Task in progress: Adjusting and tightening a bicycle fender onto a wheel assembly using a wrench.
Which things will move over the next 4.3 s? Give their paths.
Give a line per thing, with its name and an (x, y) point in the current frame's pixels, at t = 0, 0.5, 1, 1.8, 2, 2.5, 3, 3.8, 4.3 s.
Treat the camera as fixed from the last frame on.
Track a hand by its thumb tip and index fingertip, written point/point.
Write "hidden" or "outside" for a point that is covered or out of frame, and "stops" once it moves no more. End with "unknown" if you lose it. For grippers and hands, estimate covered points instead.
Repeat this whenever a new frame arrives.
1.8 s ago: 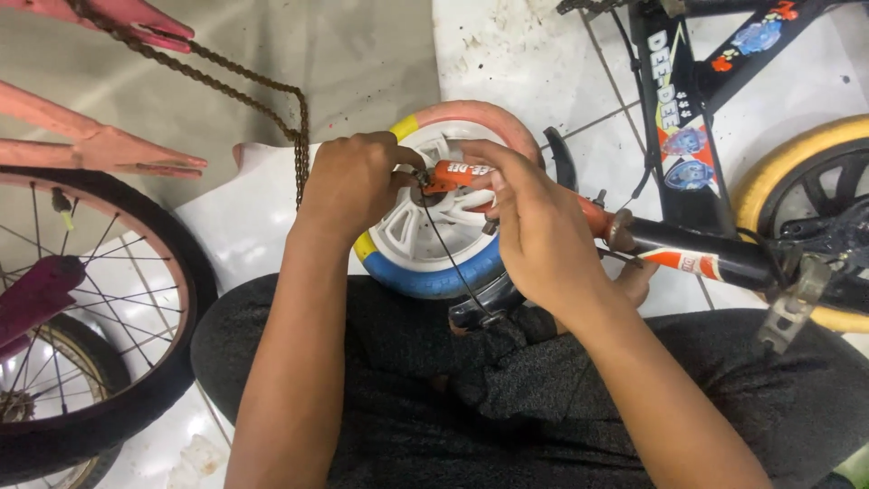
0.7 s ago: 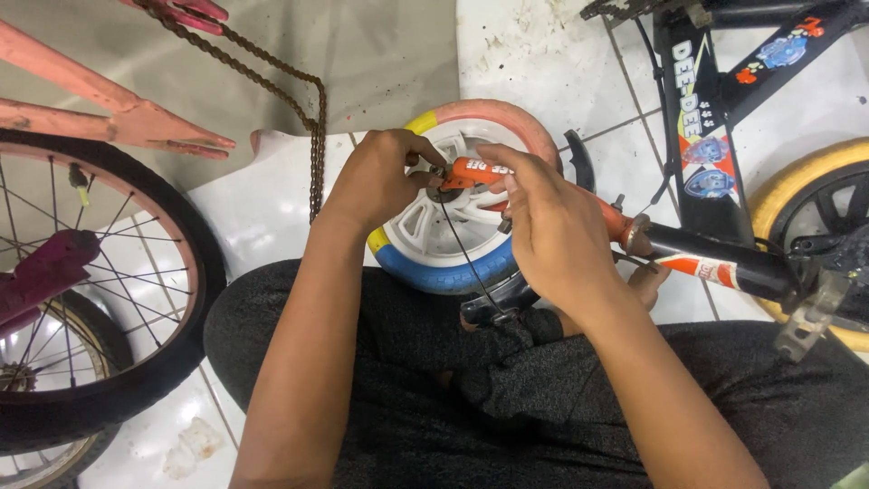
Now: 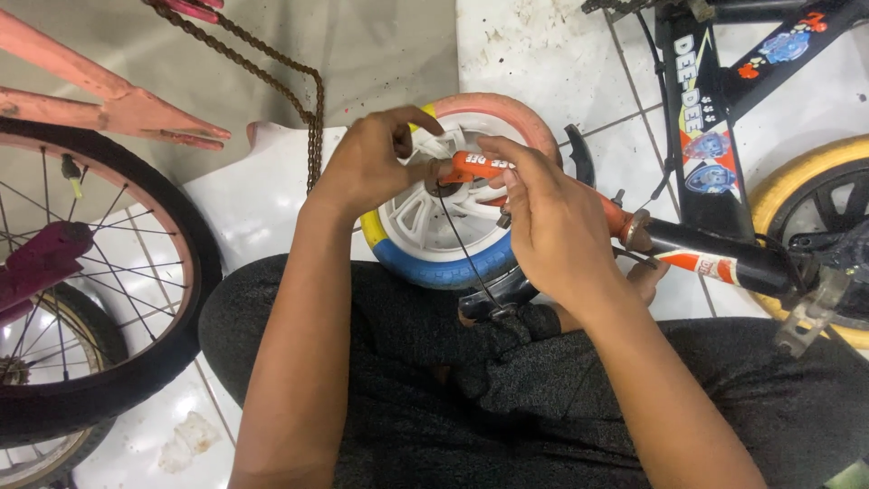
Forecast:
left hand: (451, 180)/(436, 139) (451, 178)/(411, 126) (358, 156)/(372, 143) (366, 164)/(380, 131) (445, 169)/(409, 132) (365, 152)/(379, 131) (386, 152)/(385, 137) (368, 150)/(361, 137) (437, 181)/(411, 159)

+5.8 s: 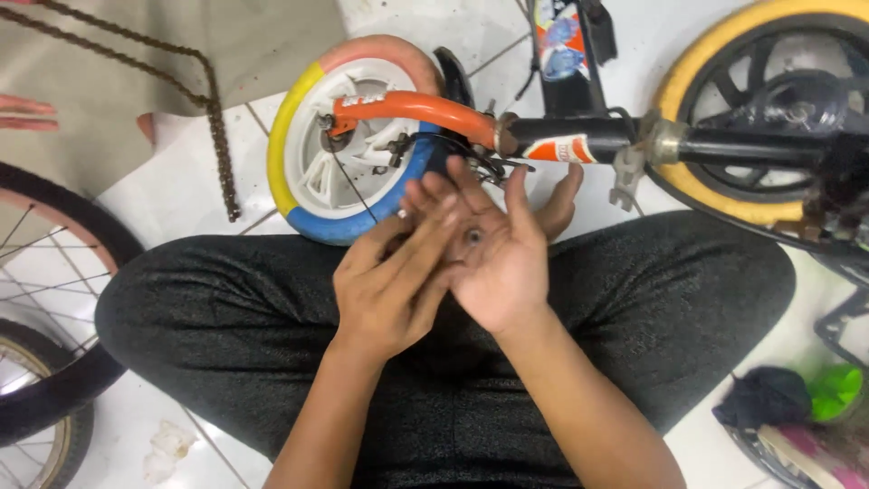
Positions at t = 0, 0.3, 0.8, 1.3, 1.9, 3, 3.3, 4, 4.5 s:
child's bicycle with orange fork, multicolored wheel and black fender: (478, 128) (475, 128) (478, 125) outside outside outside outside outside outside
left hand: (456, 264)/(447, 217) (422, 275)/(364, 179) (417, 259)/(384, 204) (322, 194)/(261, 109) (272, 88)/(189, 48) (245, 107)/(212, 91) (235, 114)/(157, 14) (265, 113)/(167, 14) (244, 116)/(161, 10)
right hand: (522, 175)/(452, 169) (531, 178)/(558, 160) (490, 108)/(516, 110) outside outside outside outside outside outside

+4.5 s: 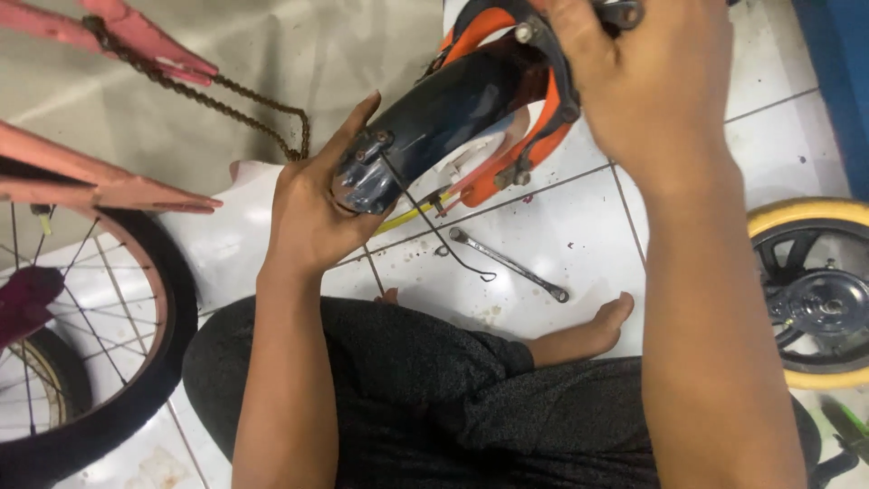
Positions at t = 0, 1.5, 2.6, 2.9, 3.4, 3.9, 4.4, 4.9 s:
child's bicycle with orange fork, multicolored wheel and black fender: (505, 38) (486, 62) (496, 54) (501, 52) (513, 57) (516, 49) (519, 57) (497, 100)
left hand: (400, 191)/(370, 95) (389, 195)/(382, 138) (404, 196)/(386, 133) (412, 233)/(382, 145) (455, 238)/(414, 176) (458, 244)/(408, 182) (398, 229)/(386, 154) (388, 201)/(375, 178)
right hand: outside/(579, 1) (513, 19)/(555, 34) (535, 78)/(629, 12) (541, 62)/(567, 39) (527, 83)/(554, 59) (565, 62)/(566, 26) (533, 87)/(557, 66) (537, 109)/(550, 80)

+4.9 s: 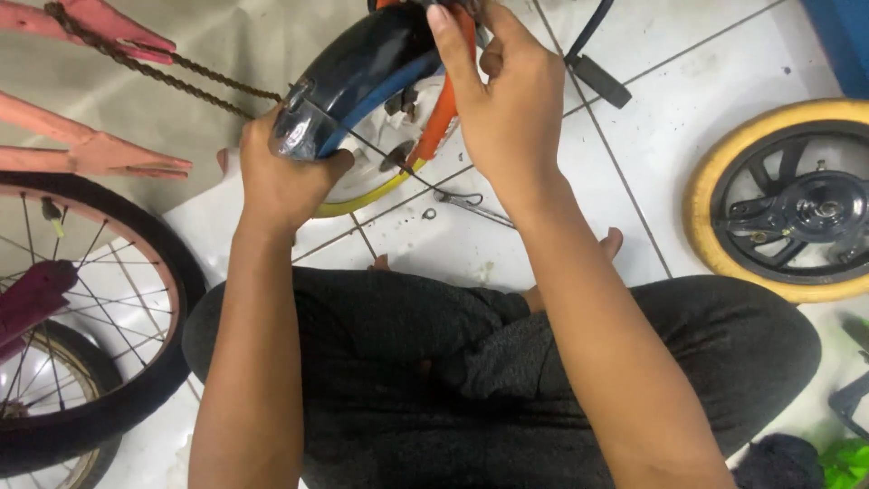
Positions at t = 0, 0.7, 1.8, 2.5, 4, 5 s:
child's bicycle with orange fork, multicolored wheel and black fender: (414, 34) (416, 58) (419, 54) (420, 49) (421, 59) (424, 58)
left hand: (340, 158)/(323, 137) (349, 152)/(327, 138) (396, 154)/(343, 114) (397, 167)/(340, 115) (389, 154)/(320, 115) (398, 147)/(330, 131)
right hand: (436, 25)/outside (450, 189)/(445, 182) (426, 178)/(412, 176) (418, 176)/(409, 186) (439, 181)/(438, 163) (433, 173)/(434, 165)

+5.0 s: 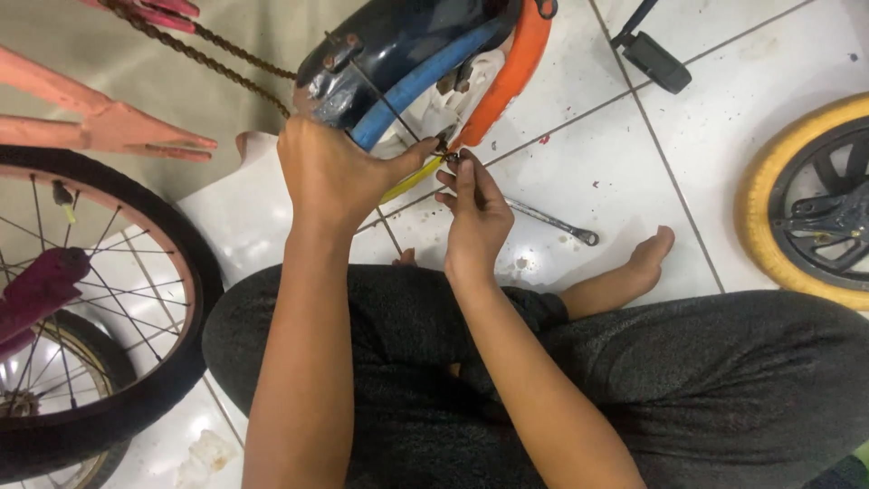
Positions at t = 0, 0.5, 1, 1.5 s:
right hand: (466, 164)/(465, 156) (449, 169)/(458, 149) (448, 163)/(452, 161) (458, 153)/(445, 173)

